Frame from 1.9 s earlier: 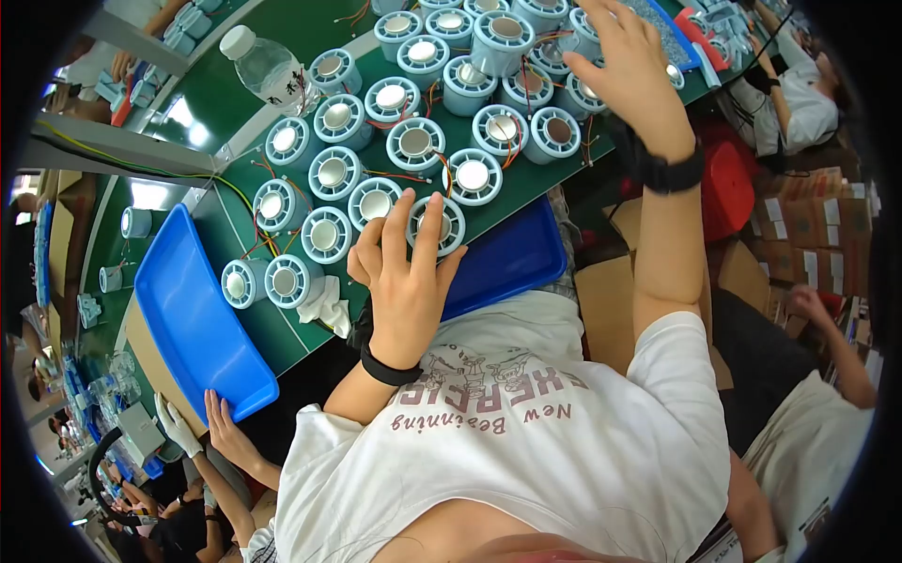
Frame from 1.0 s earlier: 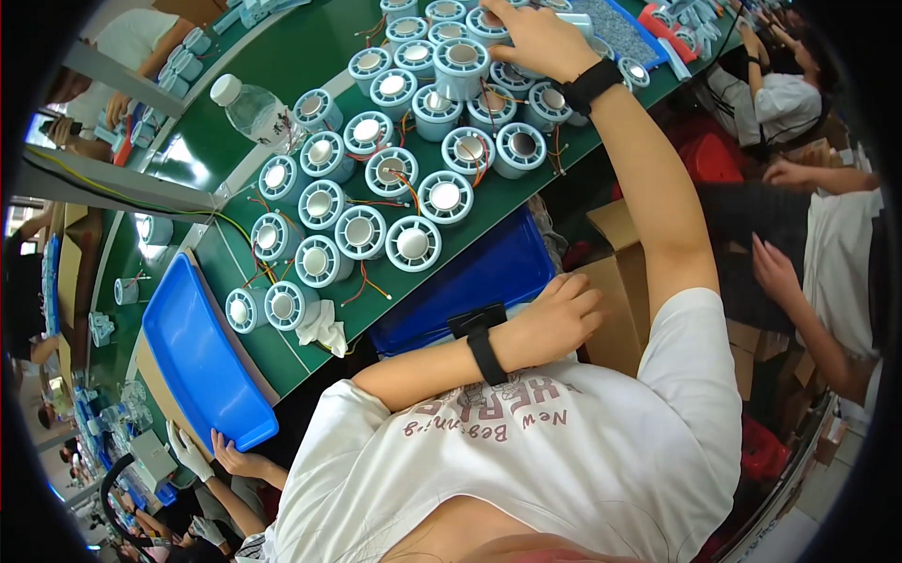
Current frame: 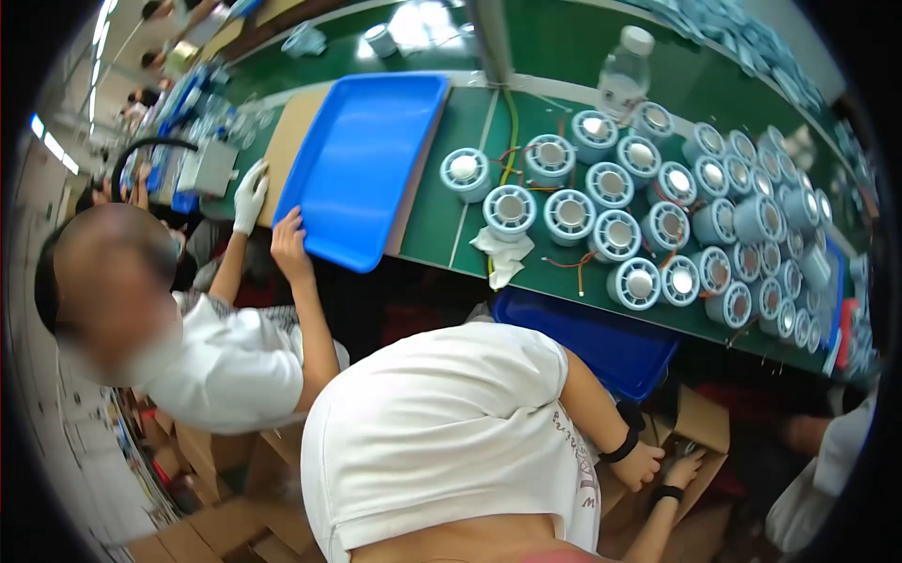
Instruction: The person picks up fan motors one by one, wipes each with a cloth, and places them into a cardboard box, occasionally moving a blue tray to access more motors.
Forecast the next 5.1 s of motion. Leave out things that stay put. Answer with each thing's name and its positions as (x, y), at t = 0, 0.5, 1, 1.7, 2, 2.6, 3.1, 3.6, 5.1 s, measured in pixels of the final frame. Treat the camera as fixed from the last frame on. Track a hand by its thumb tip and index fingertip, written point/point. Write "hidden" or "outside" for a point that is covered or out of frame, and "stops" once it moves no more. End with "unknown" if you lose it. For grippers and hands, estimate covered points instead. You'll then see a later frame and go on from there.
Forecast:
light blue fan motor: (758, 426) (722, 432) (696, 435) stops
light blue fan motor: (736, 449) (704, 453) (682, 455) stops
light blue fan motor: (801, 208) (801, 208) (801, 208) (801, 208) (798, 180) (840, 334) (658, 493) (671, 470) (669, 474)
light blue fan motor: (815, 267) (815, 267) (815, 267) (804, 229) (810, 260) (814, 369) (637, 508) hidden hidden
left hand: (632, 482)/(629, 480) (601, 379)/(601, 367) (649, 436)/(691, 428) (663, 409)/(703, 394) (650, 409)/(692, 428) (630, 428)/(656, 445) (622, 443)/(641, 457) (641, 449)/(661, 452) (663, 384)/(685, 346)
right hand: (684, 444)/(705, 445) (677, 434)/(702, 433) (782, 386)/(812, 370) (784, 214)/(820, 199) (771, 188)/(798, 167) (824, 351)/(850, 328) (646, 487)/(668, 486) (651, 470)/(677, 468) (622, 79)/(592, 30)

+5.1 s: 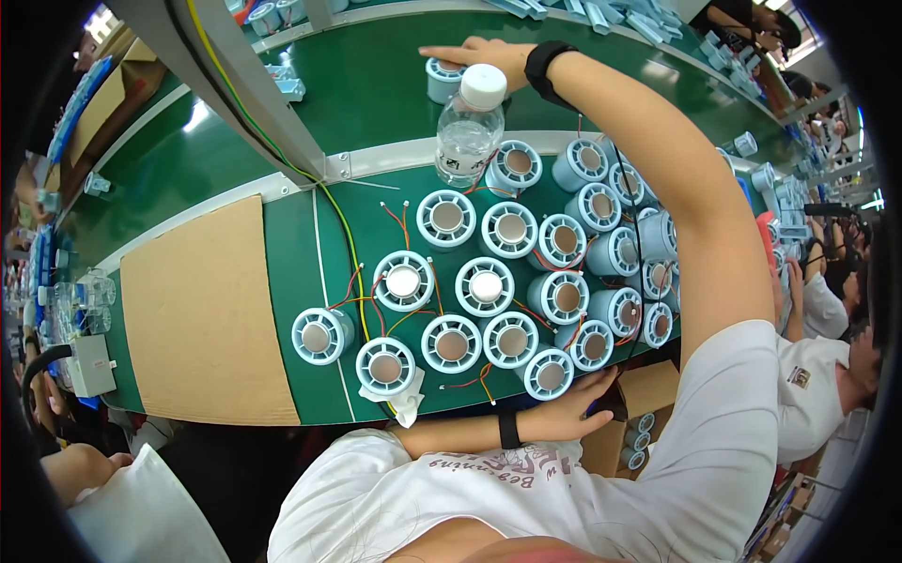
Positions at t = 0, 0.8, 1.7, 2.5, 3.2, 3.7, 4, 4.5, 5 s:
light blue fan motor: (447, 79) (661, 406) (673, 449) (625, 483) hidden hidden hidden hidden (634, 476)
light blue fan motor: hidden (689, 450) (686, 479) (617, 505) (647, 488) (663, 479) (651, 486) (644, 496) (618, 487)
left hand: (606, 412)/(616, 369) (602, 490)/(590, 366) (635, 455)/(679, 461) (590, 462)/(621, 438) (640, 475)/(641, 453) (641, 484)/(670, 484) (633, 489)/(641, 516) (632, 473)/(659, 502) (592, 444)/(611, 438)
right hand: (478, 103)/(432, 51) (662, 458)/(661, 312) (690, 492)/(692, 404) (621, 485)/(627, 485) (673, 481)/(692, 457) (703, 530)/(697, 460) (676, 523)/(678, 464) (647, 520)/(681, 477) (616, 483)/(625, 486)

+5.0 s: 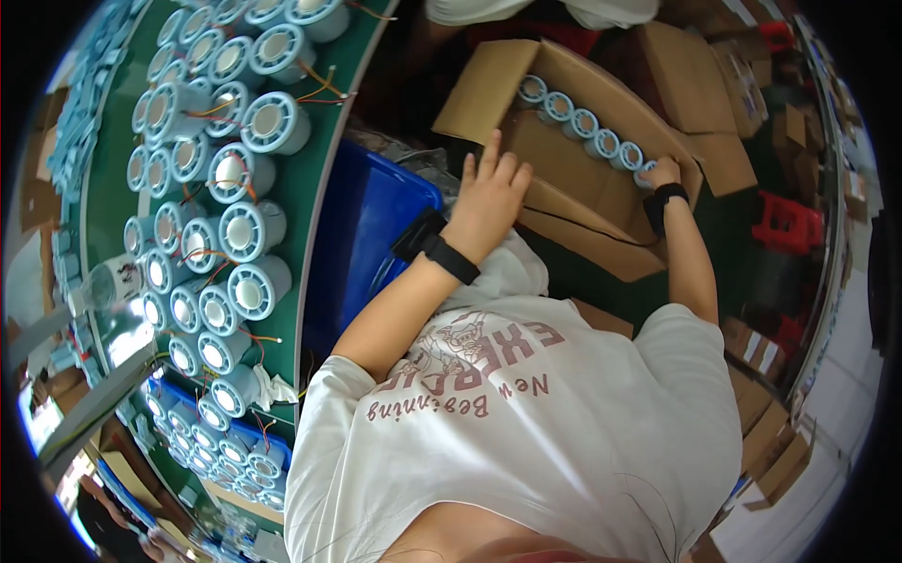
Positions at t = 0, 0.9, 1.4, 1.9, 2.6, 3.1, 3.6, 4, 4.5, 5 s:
light blue fan motor: (176, 111) (176, 111) (195, 233) (255, 230) (510, 175) (524, 122) (520, 120) (516, 119) stops
light blue fan motor: hidden hidden (67, 114) outside (540, 237) hidden hidden hidden (544, 138) (544, 138)
left hand: (516, 194)/(525, 168) (466, 204)/(455, 178) (254, 259)/(153, 282) (327, 234)/(191, 252) (512, 220)/(475, 134) (519, 193)/(528, 164) (526, 191)/(539, 163) (523, 189)/(543, 160) (503, 181)/(481, 128) (356, 185)/(336, 153)
right hand: (638, 174)/(651, 167) (193, 126)/(142, 91) (203, 270)/(153, 200) outside (534, 230)/(489, 120) (520, 144)/(527, 100) (531, 135)/(534, 96) (539, 127)/(545, 96) (296, 53)/(236, 44) (309, 139)/(248, 72)

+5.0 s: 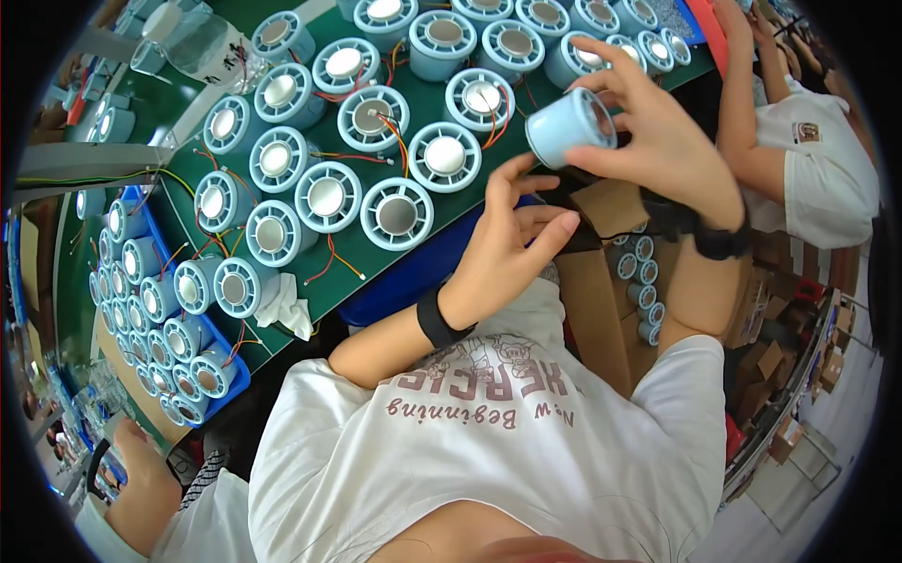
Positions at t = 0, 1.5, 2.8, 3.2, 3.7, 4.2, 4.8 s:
light blue fan motor: (569, 128) (462, 213) (634, 275) (635, 290) (621, 270) (630, 280) (635, 290)
light blue fan motor: (479, 100) (600, 150) (646, 320) (636, 326) hidden hidden (634, 305)
left hand: (566, 216)/(550, 169) (456, 288)/(457, 157) (621, 299)/(608, 254) (581, 300)/(605, 276) (578, 292)/(600, 273) (588, 296)/(612, 276) (552, 270)/(566, 256)
right hand: (574, 153)/(573, 50) (618, 169)/(594, 77) (624, 325)/(644, 229) (622, 304)/(639, 274) (604, 281)/(629, 252) (624, 290)/(646, 259) (512, 72)/(495, 20)

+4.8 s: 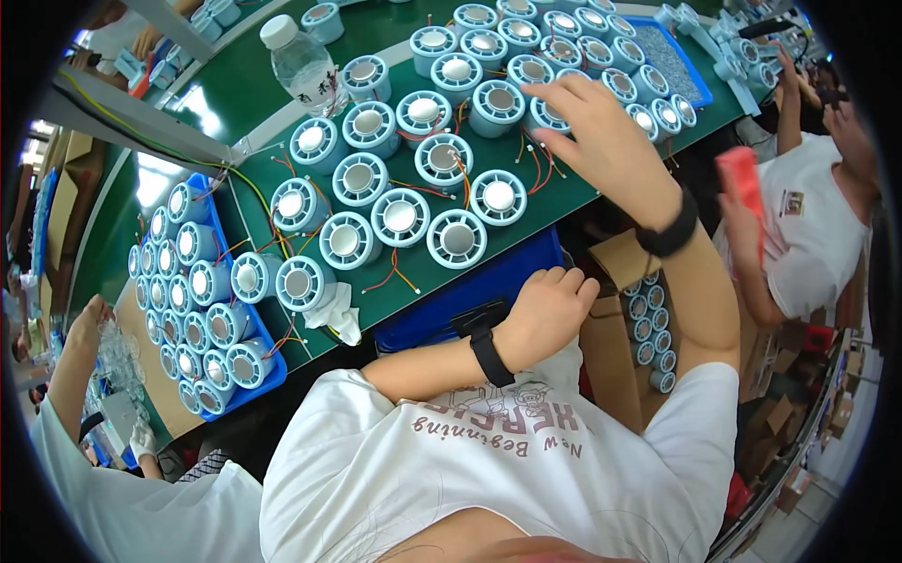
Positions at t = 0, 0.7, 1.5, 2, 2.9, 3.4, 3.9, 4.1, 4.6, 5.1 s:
light blue fan motor: (498, 107) (491, 117) (587, 199) (649, 209) (662, 371) (641, 372) (649, 369) stops
light blue fan motor: (550, 117) (542, 126) (632, 244) (651, 273) (663, 400) (657, 394) (651, 387) stops
light blue fan motor: (455, 76) (455, 76) (455, 76) (455, 76) (455, 76) (455, 76) (455, 76) (455, 76) (458, 73) (467, 166)
left hand: (571, 307)/(584, 294) (559, 265)/(567, 256) (576, 270)/(515, 159) (621, 310)/(600, 227) (612, 330)/(635, 305) (591, 357)/(611, 341) (620, 330)/(644, 306) (597, 304)/(622, 285) (540, 286)/(557, 257) (406, 186)/(453, 140)
right hand: (546, 135)/(536, 92) (511, 138)/(485, 85) (626, 244)/(566, 130) (657, 273)/(623, 162) (652, 379)/(672, 354) (627, 380)/(649, 357) (704, 234)/(715, 188) (548, 99)/(504, 56) (498, 81)/(438, 56) (524, 132)/(413, 66)

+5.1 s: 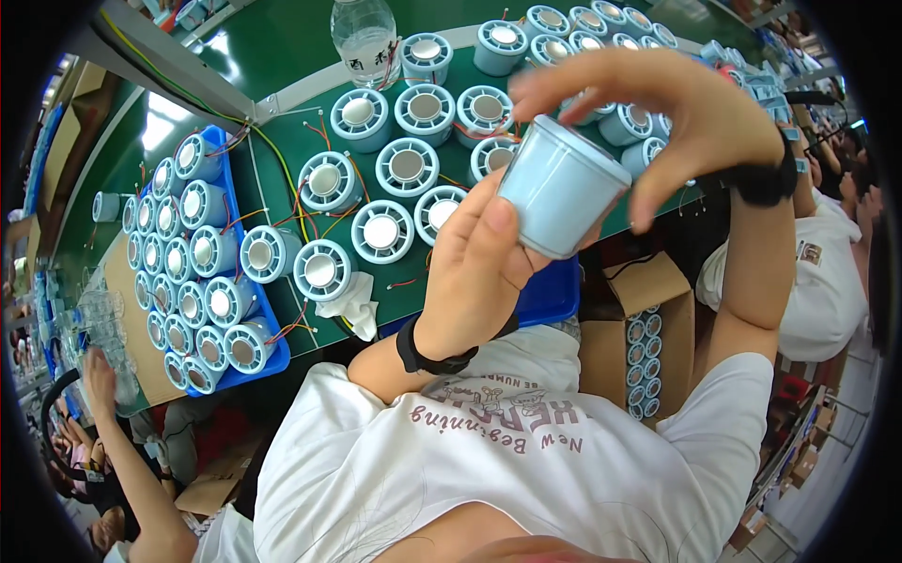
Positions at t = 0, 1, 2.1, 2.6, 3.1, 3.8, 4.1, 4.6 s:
light blue fan motor: (561, 187) (496, 225) (666, 336) (602, 313) hidden hidden hidden hidden
light blue fan motor: (500, 46) (626, 159) (647, 362) hidden hidden hidden hidden hidden
light blue fan motor: (590, 97) (590, 97) (590, 97) (590, 97) (590, 97) (539, 62) (546, 63) (532, 84)
left hand: (491, 191)/(535, 149) (465, 256)/(519, 171) (657, 333)/(660, 315) (610, 324)/(619, 316) (619, 325)/(627, 313) (604, 288)/(614, 271) (604, 287)/(616, 273) (606, 292)/(614, 280)
right hand: (625, 171)/(531, 64) (649, 192)/(578, 74) (652, 355)/(671, 322) (591, 327)/(610, 303) (686, 258)/(691, 228) (530, 74)/(535, 33) (543, 86)/(543, 37) (531, 111)/(525, 59)

